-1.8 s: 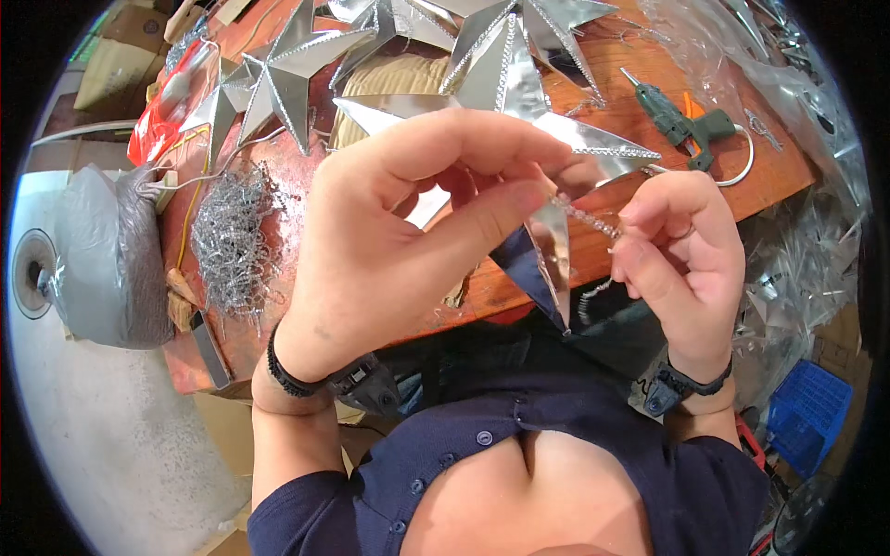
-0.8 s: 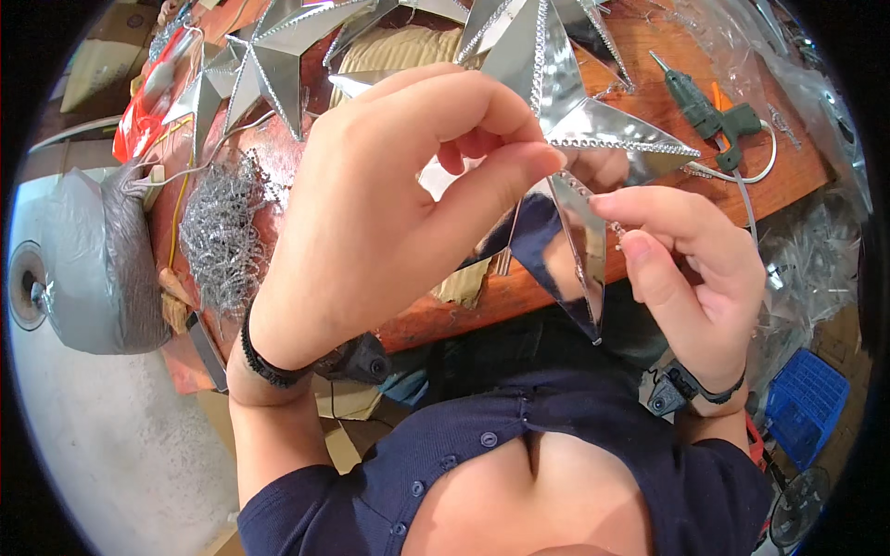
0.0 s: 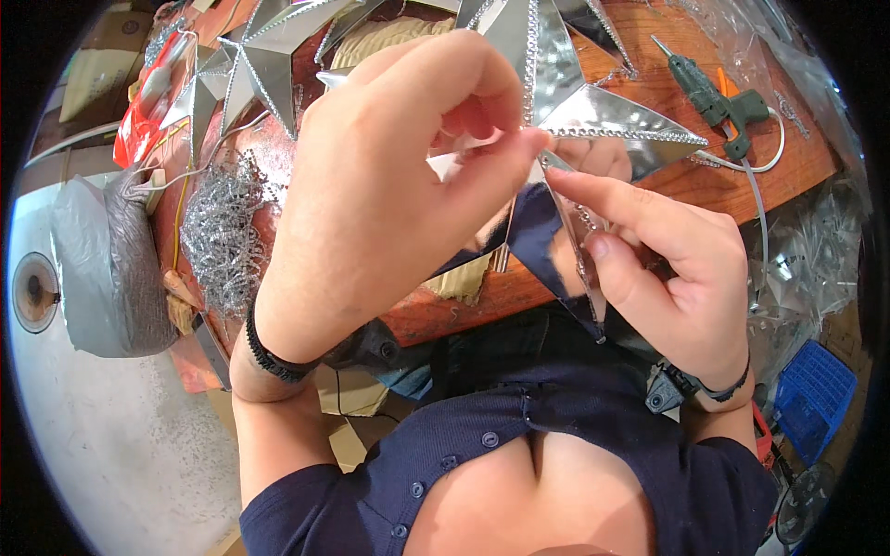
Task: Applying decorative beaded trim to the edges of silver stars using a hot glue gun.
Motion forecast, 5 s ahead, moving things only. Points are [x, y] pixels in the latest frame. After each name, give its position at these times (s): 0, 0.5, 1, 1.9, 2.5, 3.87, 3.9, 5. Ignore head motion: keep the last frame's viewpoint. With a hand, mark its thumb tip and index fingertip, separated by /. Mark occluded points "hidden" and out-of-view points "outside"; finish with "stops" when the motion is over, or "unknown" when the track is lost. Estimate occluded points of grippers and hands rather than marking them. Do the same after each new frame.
large silver star: [537, 142] [550, 161] [556, 170] [553, 165] [552, 170] [551, 162] [549, 163] [539, 163]
silver beaded trim strand: [588, 220] [612, 211] [583, 195] [576, 191] [575, 188] [616, 223] [614, 224] [614, 240]
left hand: [509, 148]/[502, 117] [495, 189]/[471, 151] [497, 206]/[539, 178] [514, 204]/[533, 164] [518, 209]/[525, 150] [482, 196]/[540, 173] [484, 195]/[542, 172] [476, 192]/[537, 173]
right hand: [610, 238]/[565, 174] [628, 221]/[600, 174] [633, 231]/[604, 186] [625, 245]/[599, 192] [625, 249]/[602, 197] [694, 288]/[673, 265] [696, 291]/[674, 267] [700, 340]/[705, 336]

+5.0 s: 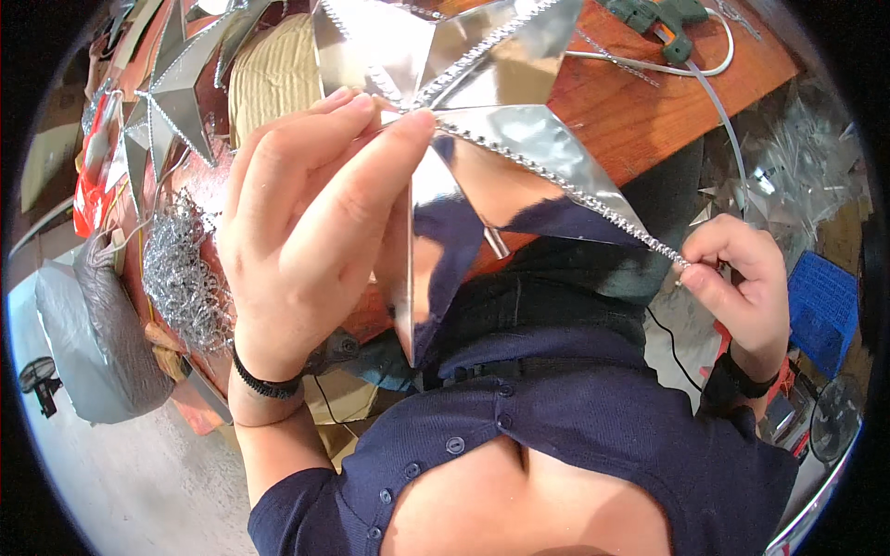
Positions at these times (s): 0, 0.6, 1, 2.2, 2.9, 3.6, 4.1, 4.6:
large silver star: [421, 114] [414, 115] [409, 114] [484, 92] [484, 92] [484, 92] [484, 92] [464, 101]
silver beaded trim strand: [556, 181] [542, 185] [533, 182] [582, 148] [582, 148] [582, 148] [582, 148] [574, 108]
left hand: [365, 166]/[415, 125] [372, 173]/[415, 122] [361, 176]/[412, 116] [180, 237]/[166, 214] [97, 258]/[91, 247] unknown
right hand: [683, 272]/[687, 267] [665, 261]/[667, 262] [637, 247]/[640, 239] [762, 125]/[752, 113] [708, 32]/outside [681, 16]/outside unknown

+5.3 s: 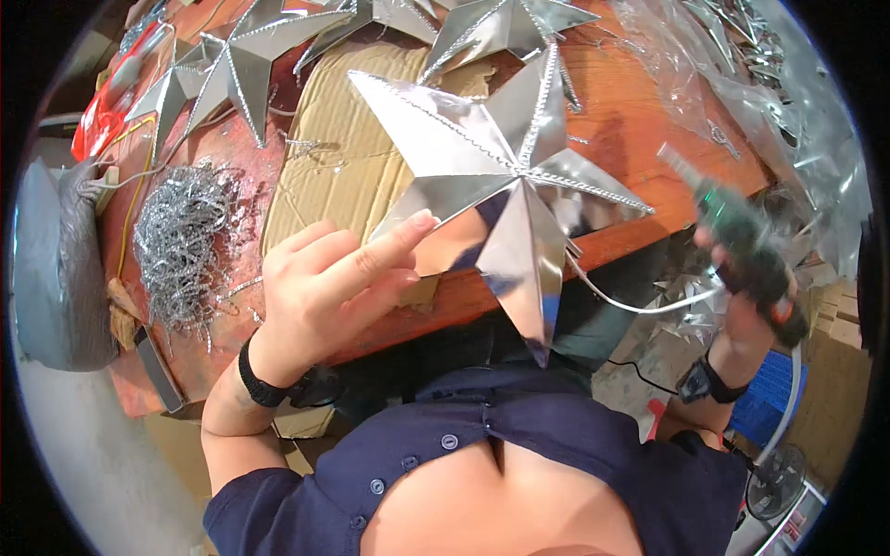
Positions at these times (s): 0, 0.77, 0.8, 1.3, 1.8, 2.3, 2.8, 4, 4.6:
large silver star: [521, 172] [522, 180] [521, 182] [525, 180] [524, 180] [521, 177] [520, 177] [514, 170] [505, 219]
green hot glue gun: [741, 243] [699, 278] [690, 276] [657, 258] [651, 263] [660, 251] [656, 254] [661, 345] [614, 411]
left hand: [391, 268]/[430, 217] [393, 283]/[422, 215] [394, 283]/[423, 215] [393, 284]/[425, 213] [392, 287]/[425, 214] [396, 284]/[427, 212] [400, 284]/[411, 211] [401, 276]/[414, 211] [385, 252]/[383, 192]
right hand: [747, 306]/[738, 242] [694, 308]/[694, 239] [677, 313]/[685, 242] [661, 316]/[664, 237] [647, 325]/[660, 248] [656, 293]/[663, 222] [678, 364]/[667, 224] [656, 395]/[673, 324] [590, 448]/[626, 386]

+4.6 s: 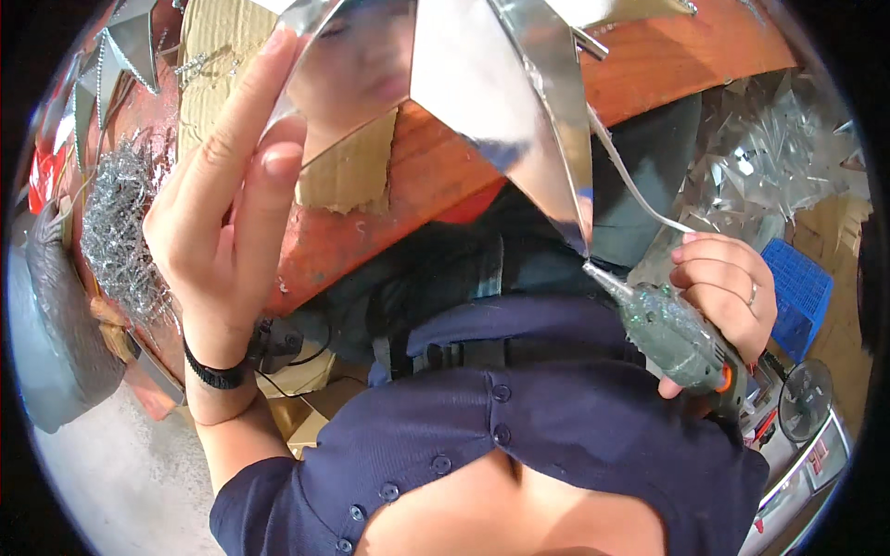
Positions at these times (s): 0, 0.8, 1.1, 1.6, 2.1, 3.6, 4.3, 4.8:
large silver star: [466, 28] [475, 45] [476, 50] outside outside stops
green hot glue gun: [676, 338] [681, 335] [681, 334] [755, 283] outside outside stops
silver beaded trim strand: hidden hidden hidden hidden hidden [587, 547] [807, 230] [798, 164]
left hand: [280, 139]/[272, 60] [257, 139]/[242, 64] [257, 141]/[243, 64] [291, 140]/[278, 59] [160, 180]/[131, 82] unknown
right hand: [644, 390]/[691, 303] [649, 412]/[700, 289] [644, 410]/[694, 288] [736, 365]/[717, 247] [721, 23]/outside [643, 535]/[635, 516] [787, 312]/[786, 257] [757, 274]/[755, 254]

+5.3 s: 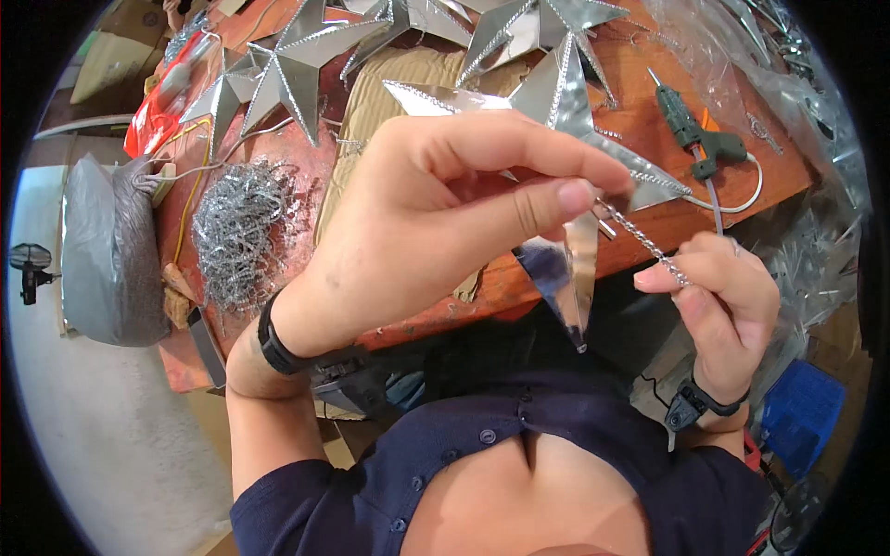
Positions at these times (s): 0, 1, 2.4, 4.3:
large silver star: [559, 122] [553, 160] [549, 171] [545, 180]
silver beaded trim strand: [640, 175] [620, 172] [617, 157] [612, 158]
silver beaded trim strand: [645, 242] [596, 247] [587, 228] [593, 242]
left hand: [577, 198]/[605, 174] [525, 161]/[553, 119] [502, 215]/[541, 173] [485, 212]/[542, 191]
right hand: [677, 297]/[650, 285] [614, 273]/[578, 201] [622, 245]/[590, 212] [644, 314]/[626, 270]

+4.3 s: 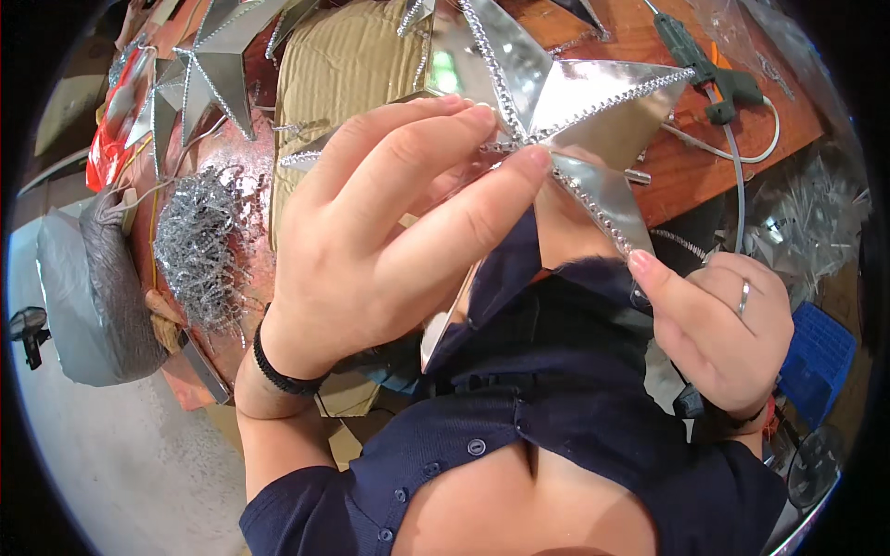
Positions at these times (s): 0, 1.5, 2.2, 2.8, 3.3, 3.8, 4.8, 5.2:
silver beaded trim strand: [615, 101] [611, 100] [618, 105] [621, 106] [625, 104] [625, 112] [595, 106] [592, 104]
silver beaded trim strand: [601, 220] [609, 234] [602, 240] [600, 243] [606, 242] [616, 254] [598, 244] [594, 240]
left hand: [452, 191]/[525, 158] [489, 194]/[529, 152] [492, 224]/[567, 199] [490, 225]/[562, 197] [527, 221]/[543, 139] [516, 218]/[525, 153] [507, 207]/[505, 145] [500, 203]/[503, 146]
right hand: [665, 300]/[645, 255] [658, 333]/[656, 303] [666, 333]/[665, 296] [668, 329]/[661, 292] [658, 360]/[652, 333] [674, 368]/[686, 316] [663, 344]/[686, 322] [655, 336]/[675, 312]

